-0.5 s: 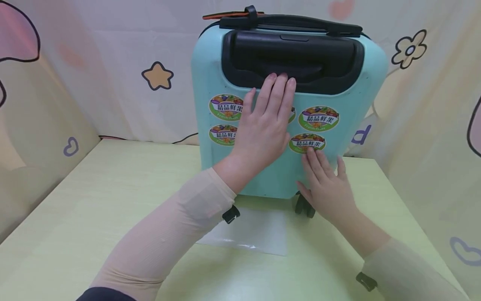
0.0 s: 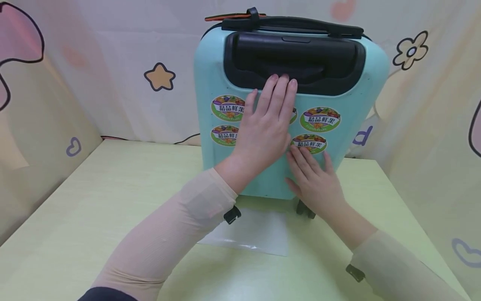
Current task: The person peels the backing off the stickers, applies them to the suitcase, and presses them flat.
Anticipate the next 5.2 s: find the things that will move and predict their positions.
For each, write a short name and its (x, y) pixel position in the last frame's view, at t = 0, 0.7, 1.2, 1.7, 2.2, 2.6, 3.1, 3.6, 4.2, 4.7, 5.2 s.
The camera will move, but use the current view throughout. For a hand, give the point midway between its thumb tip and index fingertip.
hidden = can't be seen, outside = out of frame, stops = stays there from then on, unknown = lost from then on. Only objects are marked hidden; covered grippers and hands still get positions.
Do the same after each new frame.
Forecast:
right hand: (287, 165) (311, 161) (298, 163) (288, 160) (304, 158) (307, 160) (283, 160) (289, 156) (303, 155) (307, 161) (301, 173)

